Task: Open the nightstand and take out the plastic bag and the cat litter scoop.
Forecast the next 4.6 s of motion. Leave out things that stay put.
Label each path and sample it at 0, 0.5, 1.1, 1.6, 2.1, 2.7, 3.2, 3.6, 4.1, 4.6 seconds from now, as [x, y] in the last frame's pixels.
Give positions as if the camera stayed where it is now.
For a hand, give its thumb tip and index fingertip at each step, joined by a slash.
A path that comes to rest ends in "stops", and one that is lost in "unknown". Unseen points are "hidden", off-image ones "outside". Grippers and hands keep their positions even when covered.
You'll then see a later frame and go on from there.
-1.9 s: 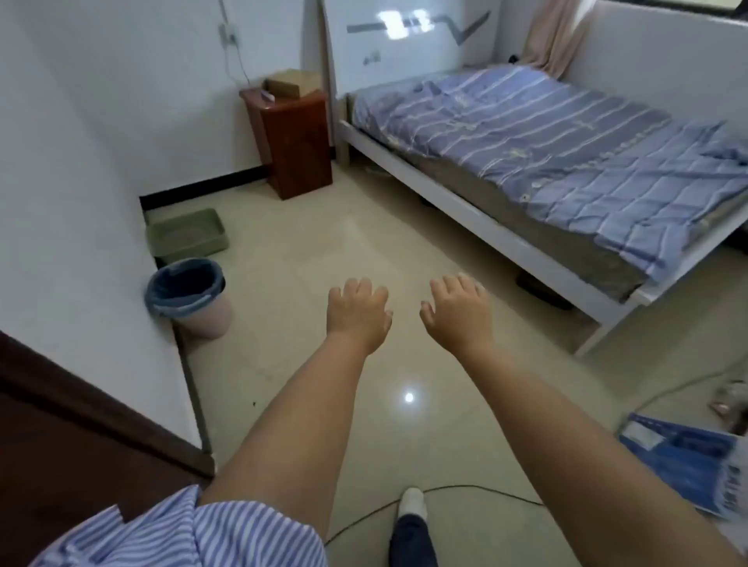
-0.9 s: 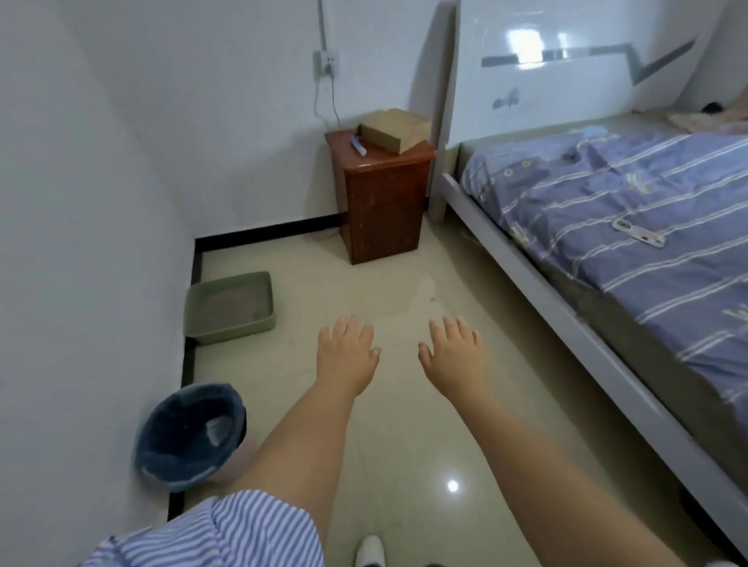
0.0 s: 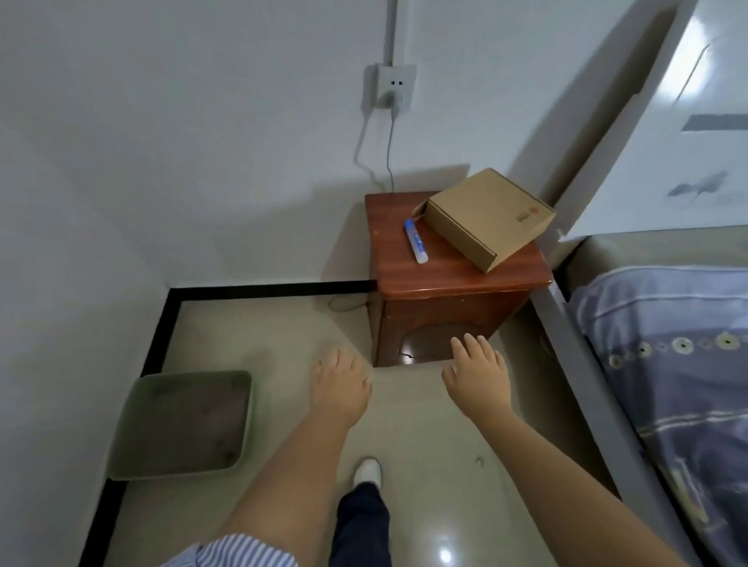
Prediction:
red-brown wooden nightstand door: [438, 339] [438, 339] [434, 335] [454, 358] [479, 383] [528, 403] [495, 362] stops
clear plastic bag with red print: hidden hidden hidden [407, 339] [407, 339] [407, 339] [407, 339] [407, 339] [400, 355] [402, 348]
white slotted litter scoop: hidden hidden hidden [436, 326] [436, 326] [436, 326] [436, 326] [436, 326] [436, 326] [416, 316]
left hand: [369, 369]/[359, 352] [395, 337]/[382, 327] [394, 335]/[385, 314] [398, 395]/[399, 374] [426, 386]/[425, 374] [534, 372]/[549, 352] [420, 379]/[415, 369] [395, 362]/[393, 349] [384, 374]/[388, 368] [389, 371]/[378, 370]
right hand: [445, 357]/[453, 332] [429, 335]/[431, 319] [440, 339]/[437, 322] [446, 349]/[460, 358] [483, 389]/[488, 394] [569, 411]/[579, 388] [445, 383]/[442, 373] [420, 346]/[415, 331] [424, 354]/[420, 351] [427, 335]/[432, 332]

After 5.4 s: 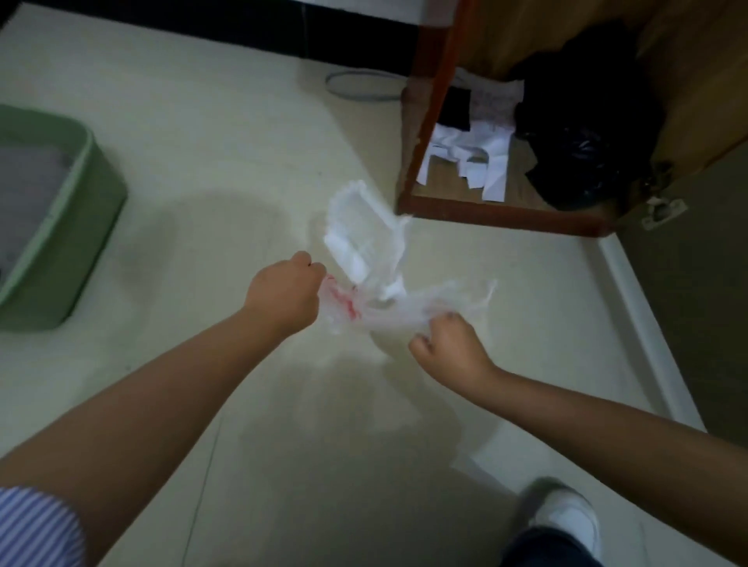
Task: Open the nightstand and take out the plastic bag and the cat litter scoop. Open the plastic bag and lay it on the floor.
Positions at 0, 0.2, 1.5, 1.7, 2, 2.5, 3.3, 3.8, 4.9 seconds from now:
red-brown wooden nightstand door: [695, 281] [695, 281] [695, 281] [695, 281] [695, 281] outside [650, 105] [578, 57] hidden
clear plastic bag with red print: [386, 309] [277, 278] hidden hidden hidden hidden hidden outside outside
white slotted litter scoop: [374, 251] [255, 203] outside stops
left hand: [303, 280]/[310, 272] [188, 292]/[193, 282] [234, 210]/[238, 189] [514, 171]/[510, 152] outside outside outside [202, 129]/[190, 80] outside
right hand: [419, 327]/[419, 323] [316, 284]/[324, 286] [355, 170]/[357, 108] [708, 176]/outside outside outside outside [296, 115]/[295, 74] [8, 395]/outside

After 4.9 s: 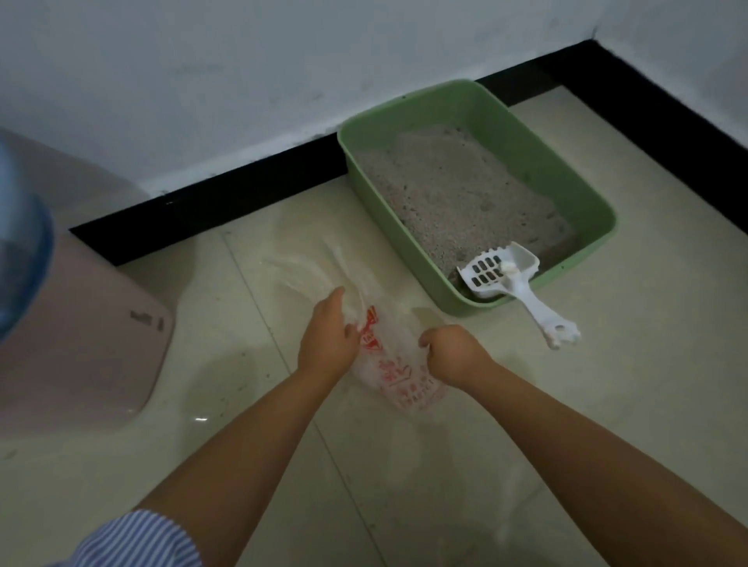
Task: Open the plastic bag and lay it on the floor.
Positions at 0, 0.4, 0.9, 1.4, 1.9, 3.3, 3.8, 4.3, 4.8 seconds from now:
clear plastic bag with red print: [388, 357] [378, 298] [374, 237] [336, 274] [399, 271] [379, 302] [342, 276] [329, 291] [362, 287]
left hand: [354, 319]/[338, 283] [333, 249]/[341, 245] [253, 184]/[269, 169] [265, 200]/[283, 196] [284, 310]/[299, 319] [291, 290]/[303, 297] [275, 250]/[243, 252] [272, 302]/[254, 294] [338, 259]/[315, 222]
right hand: [432, 355]/[418, 330] [417, 328]/[404, 323] [416, 193]/[413, 195] [358, 240]/[376, 261] [471, 206]/[427, 210] [384, 210]/[388, 232] [417, 227]/[409, 220] [372, 255]/[370, 226] [422, 233]/[418, 194]

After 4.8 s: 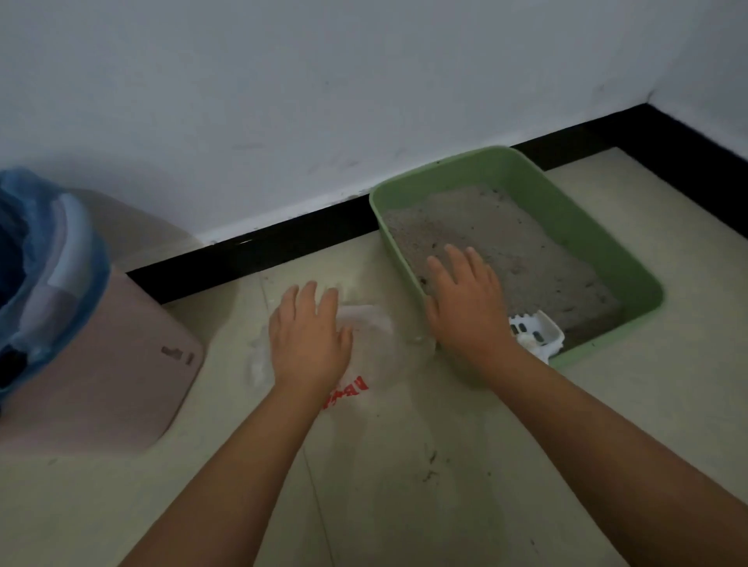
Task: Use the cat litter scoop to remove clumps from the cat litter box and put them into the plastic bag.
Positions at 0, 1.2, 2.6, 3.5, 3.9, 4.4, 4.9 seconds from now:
clear plastic bag with red print: [356, 354] [356, 354] [356, 354] [356, 354] [356, 354] [356, 354] [302, 369]
white slotted litter scoop: [535, 337] [565, 325] [518, 266] [515, 271] [517, 272] [527, 281] [382, 358]
gray-brown litter clump: hidden hidden [483, 259] [478, 256] [485, 255] [494, 263] [353, 339]
left hand: [346, 317]/[330, 279] [452, 322]/[423, 287] [452, 324]/[425, 286] [453, 325]/[426, 286] [492, 360]/[475, 356] [487, 376]/[474, 364] [273, 352]/[252, 342]
right hand: [434, 297]/[433, 257] [601, 333]/[615, 341] [525, 285]/[536, 301] [525, 300]/[531, 308] [534, 298]/[538, 304] [550, 307]/[559, 311] [419, 357]/[421, 346]

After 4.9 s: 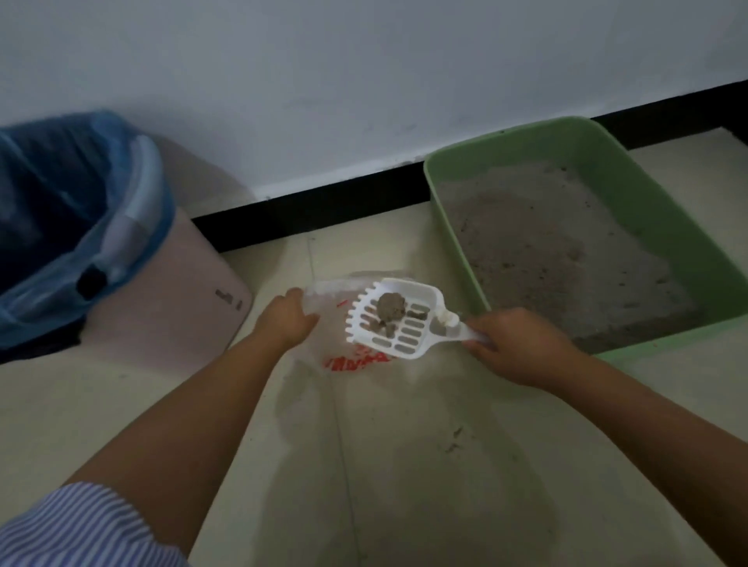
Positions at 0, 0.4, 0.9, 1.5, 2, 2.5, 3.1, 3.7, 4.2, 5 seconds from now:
clear plastic bag with red print: [339, 327] [354, 312] [358, 294] [365, 304] [359, 297] [373, 306] stops
white slotted litter scoop: [418, 324] [395, 316] [407, 326] [380, 281] [402, 269] [468, 253] [517, 261] [620, 316] [554, 321] [526, 270]
gray-brown litter clump: [390, 306] [380, 309] [384, 314] [358, 298] stops
gray-brown litter clump: hidden hidden hidden hidden hidden hidden hidden [522, 333] [524, 318] hidden
left hand: [313, 308]/[295, 296] [316, 320]/[327, 327] [322, 299]/[335, 310] [319, 304]/[332, 316] [307, 279]/[310, 293] [383, 388]/[391, 378] [400, 324]/[406, 311] [501, 307]/[482, 265] [485, 279]/[468, 240] [484, 280]/[468, 240]
right hand: [456, 330]/[459, 320] [422, 321]/[434, 313] [434, 335]/[451, 336] [414, 288]/[412, 284] [450, 296]/[441, 295] [502, 292]/[508, 308] [546, 303]/[550, 315] [662, 320]/[710, 329] [591, 335]/[623, 347] [544, 288]/[552, 305]

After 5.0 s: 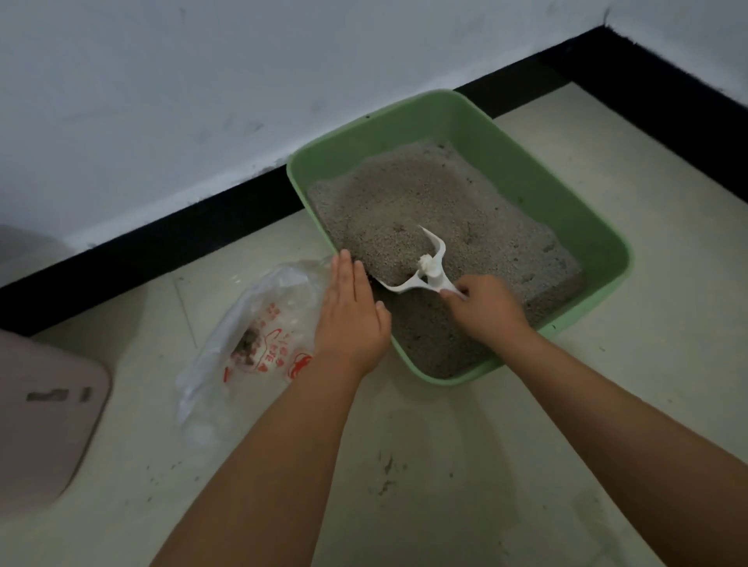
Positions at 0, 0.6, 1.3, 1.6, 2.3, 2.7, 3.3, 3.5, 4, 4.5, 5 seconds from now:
clear plastic bag with red print: [255, 351] [255, 351] [255, 351] [255, 351] [255, 351] [260, 366] [262, 340] stops
white slotted litter scoop: [421, 269] [475, 187] [477, 253] [480, 250] [444, 272] [297, 329] [410, 241] [530, 266] [580, 281] [596, 271] [603, 271]
gray-brown litter clump: hidden hidden [455, 258] [456, 251] [425, 274] [295, 330] [289, 351] stops
left hand: [377, 293]/[351, 250] [378, 292]/[350, 251] [378, 296]/[353, 259] [380, 297]/[354, 259] [345, 348]/[334, 291] [212, 358]/[204, 361] [236, 335]/[204, 295] [389, 328]/[368, 302] [460, 366]/[435, 366] [463, 366]/[444, 364] [464, 367]/[442, 366]
right hand: [442, 284]/[453, 301] [501, 227]/[512, 258] [508, 286]/[516, 313] [505, 286]/[510, 310] [485, 309]/[495, 321] [358, 340]/[353, 334] [465, 285]/[471, 300] [575, 283]/[603, 311] [635, 275]/[643, 277] [655, 245]/[653, 237] [642, 230]/[643, 244]

